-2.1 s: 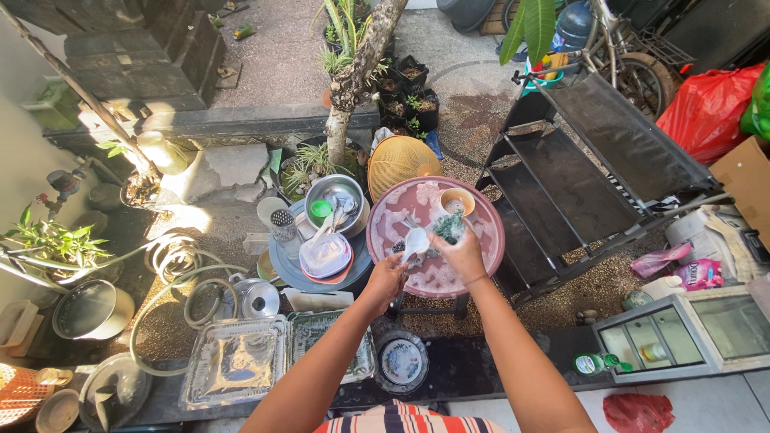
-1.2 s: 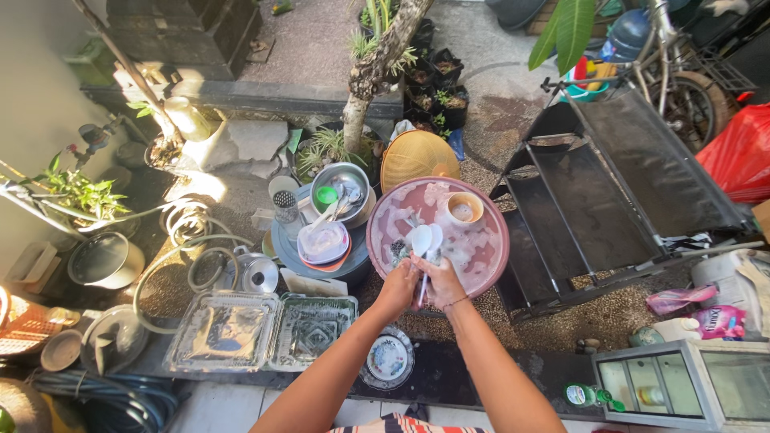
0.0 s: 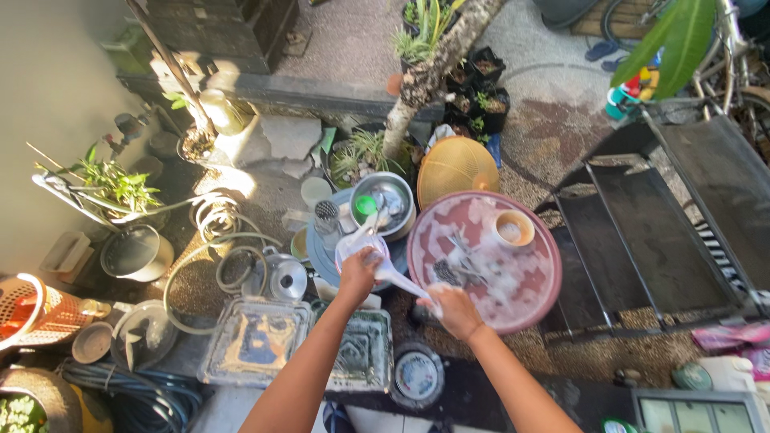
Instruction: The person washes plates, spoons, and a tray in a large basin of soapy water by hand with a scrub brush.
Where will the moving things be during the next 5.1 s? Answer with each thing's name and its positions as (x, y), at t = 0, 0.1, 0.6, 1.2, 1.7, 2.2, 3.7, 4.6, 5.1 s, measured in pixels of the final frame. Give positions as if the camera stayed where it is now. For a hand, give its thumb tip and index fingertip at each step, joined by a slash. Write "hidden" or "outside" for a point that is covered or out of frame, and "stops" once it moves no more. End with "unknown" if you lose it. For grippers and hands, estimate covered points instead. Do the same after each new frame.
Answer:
green scouring pad: (427, 308) (419, 306) (382, 255) (396, 290) (476, 288) (496, 286) (509, 304) (498, 313) (507, 254)
white plastic serving spoon: (398, 278) (388, 271) (388, 212) stops
pair of metal spoons: hidden hidden hidden hidden hidden (478, 260) (460, 262) (464, 248) (461, 273)
left hand: (383, 259)/(378, 250) (376, 258)/(374, 250) (348, 273)/(350, 268) (390, 286)/(387, 278) (457, 290)/(453, 280) (497, 297)/(491, 278) (457, 257)/(455, 257) (442, 257)/(444, 253) (451, 285)/(454, 291)
right hand: (419, 300)/(428, 297) (413, 293)/(416, 297) (393, 223)/(385, 236) (407, 288)/(404, 284) (529, 302)/(507, 292) (504, 298)/(500, 280) (515, 287)/(513, 289) (511, 298)/(508, 298) (503, 254)/(512, 245)

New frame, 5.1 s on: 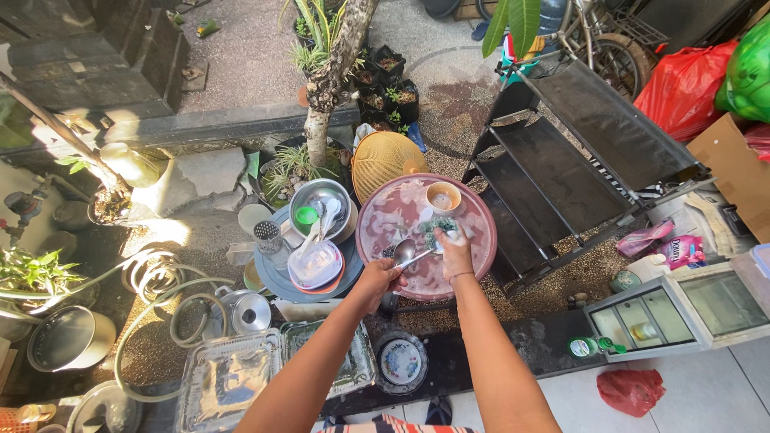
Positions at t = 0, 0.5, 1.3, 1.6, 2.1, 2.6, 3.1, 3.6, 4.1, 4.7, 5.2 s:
green scouring pad: (442, 227) (421, 244) (423, 226) (418, 236) (413, 250) (426, 239) (433, 264) (439, 233) (427, 241) (414, 241) (399, 274)
pair of metal spoons: (407, 255) (403, 251) (403, 251) (398, 251) (399, 258) (413, 250) (419, 254) (418, 269) (421, 262) (413, 264) (412, 283)
left hand: (400, 268)/(404, 273) (404, 263)/(407, 266) (405, 266)/(408, 267) (403, 264)/(407, 265) (410, 272)/(414, 275) (414, 272)/(415, 275) (415, 274)/(420, 275) (407, 289)/(411, 293) (412, 277)/(416, 282) (411, 273)/(418, 283) (412, 291)/(418, 299)
right hand: (437, 227)/(444, 218) (410, 248)/(405, 250) (412, 229)/(422, 223) (408, 241)/(415, 233) (418, 246)/(412, 235) (425, 244)/(423, 238) (430, 239)/(425, 236) (432, 257)/(431, 234) (419, 245)/(418, 237) (413, 246)/(412, 236) (400, 270)/(404, 279)

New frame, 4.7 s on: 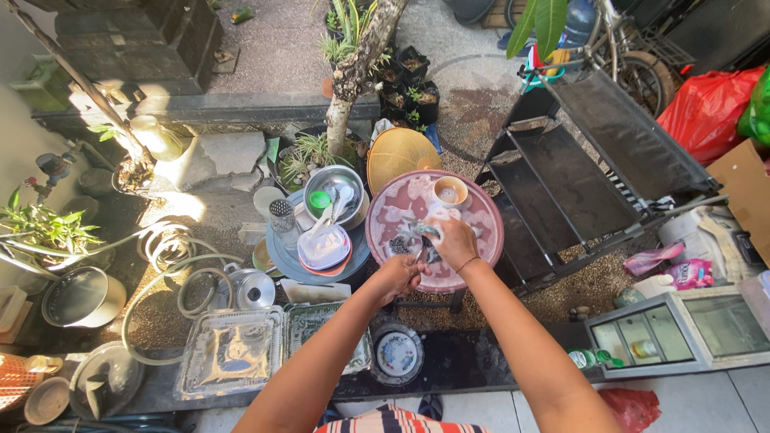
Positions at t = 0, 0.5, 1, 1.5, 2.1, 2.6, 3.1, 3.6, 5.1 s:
green scouring pad: (428, 230) (409, 261) (402, 264) (390, 268) (359, 280) (352, 241) (373, 254) (454, 276) (443, 221)
pair of metal spoons: (425, 251) (420, 270) (394, 258) (373, 261) (339, 225) (348, 204) stops
left hand: (422, 260)/(428, 271) (421, 278)/(426, 287) (407, 273)/(397, 259) (372, 256)/(369, 250) (327, 238)/(323, 233) (317, 299)/(319, 294) (354, 286)/(357, 281) (436, 259)/(442, 243) (412, 246)/(417, 242)
right hand: (426, 234)/(427, 225) (411, 257)/(414, 266) (389, 289)/(397, 282) (389, 272)/(387, 265) (361, 251)/(363, 270) (349, 213)/(361, 230) (380, 233)/(383, 241) (461, 258)/(462, 262) (442, 225)/(448, 216)

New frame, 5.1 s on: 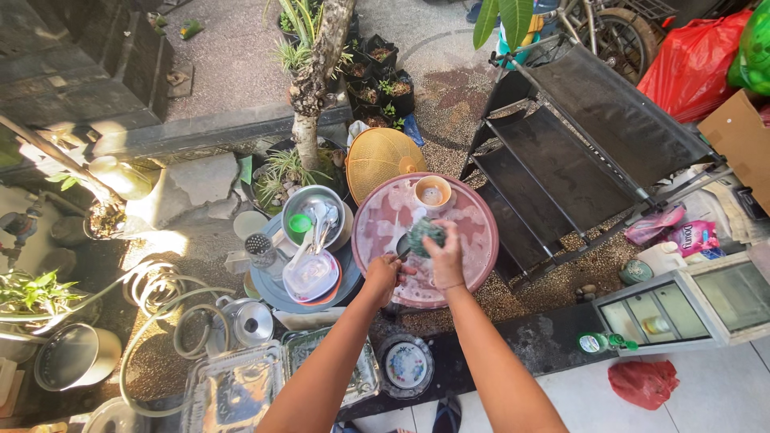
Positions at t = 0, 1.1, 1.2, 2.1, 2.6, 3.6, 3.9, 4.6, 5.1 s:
green scouring pad: (426, 236) (447, 250) (439, 257) (425, 253) (430, 248) (406, 278) (428, 243) (414, 279) (402, 283)
pair of metal spoons: (403, 248) (405, 246) (409, 249) (406, 255) (403, 259) (406, 292) (416, 272) (393, 276) (382, 288)
left hand: (400, 261)/(405, 255) (381, 267)/(387, 257) (387, 272)/(393, 261) (408, 273)/(412, 270) (406, 278)/(412, 279) (404, 299)/(408, 300) (404, 290)/(410, 290) (401, 285)/(388, 263) (379, 277)/(383, 280)
right hand: (426, 240)/(431, 229) (453, 232)/(448, 229) (445, 233)/(440, 231) (419, 257)/(424, 244) (424, 241)/(429, 234) (416, 287)/(400, 280) (415, 251)/(418, 238) (399, 288)/(400, 281) (398, 282)/(393, 276)

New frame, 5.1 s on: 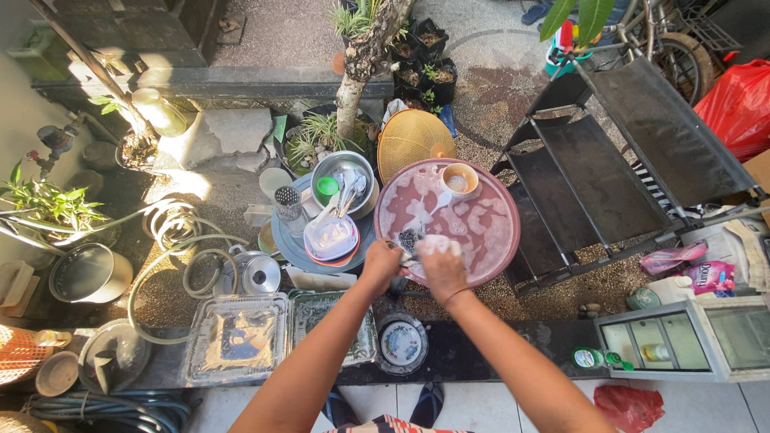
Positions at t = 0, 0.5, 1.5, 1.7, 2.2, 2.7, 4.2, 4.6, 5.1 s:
green scouring pad: (425, 254) (401, 251) (356, 232) (350, 221) (358, 236) (429, 250) (477, 225) (441, 210) (429, 215)
pair of metal spoons: (405, 255) (389, 243) (361, 189) (357, 186) (351, 186) stops
single metal spoon: hidden hidden hidden hidden hidden hidden (456, 222) (426, 222) (423, 224)
left hand: (400, 247)/(403, 250) (393, 240)/(393, 238) (331, 252)/(328, 244) (324, 273)/(325, 265) (331, 278)/(333, 271) (401, 279)/(404, 272) (459, 231)/(459, 228) (434, 240)/(438, 240) (414, 234)/(418, 238)
right hand: (421, 252)/(417, 246) (407, 251)/(400, 239) (357, 205)/(358, 215) (351, 196)/(355, 209) (349, 223)/(351, 223) (438, 227)/(432, 232) (477, 227)/(479, 218) (432, 209)/(435, 206) (443, 204)/(428, 208)

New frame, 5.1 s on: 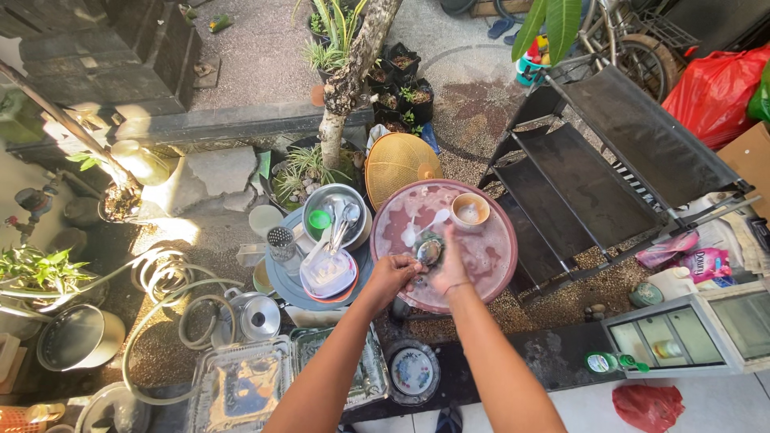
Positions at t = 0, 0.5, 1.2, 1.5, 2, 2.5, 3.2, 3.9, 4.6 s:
green scouring pad: (431, 247) (435, 275) (443, 260) (421, 261) (426, 280) (381, 308) (367, 278) (482, 261) (467, 218)
single metal spoon: (426, 255) (428, 257) (430, 246) (438, 260) (400, 273) (362, 263) (354, 219) stops
left hand: (419, 268)/(423, 271) (415, 270)/(421, 255) (422, 263)/(428, 270) (426, 283)/(419, 288) (393, 265)/(392, 266) (355, 264)/(351, 258) (359, 286)/(358, 285) (428, 284)/(435, 266) (426, 276)/(426, 270)
right hand: (445, 234)/(430, 239) (430, 239)/(427, 240) (451, 232)/(449, 236) (431, 252)/(428, 254) (417, 290)/(427, 280) (371, 290)/(380, 299) (367, 267)/(377, 264) (475, 260)/(486, 255) (469, 215)/(463, 215)

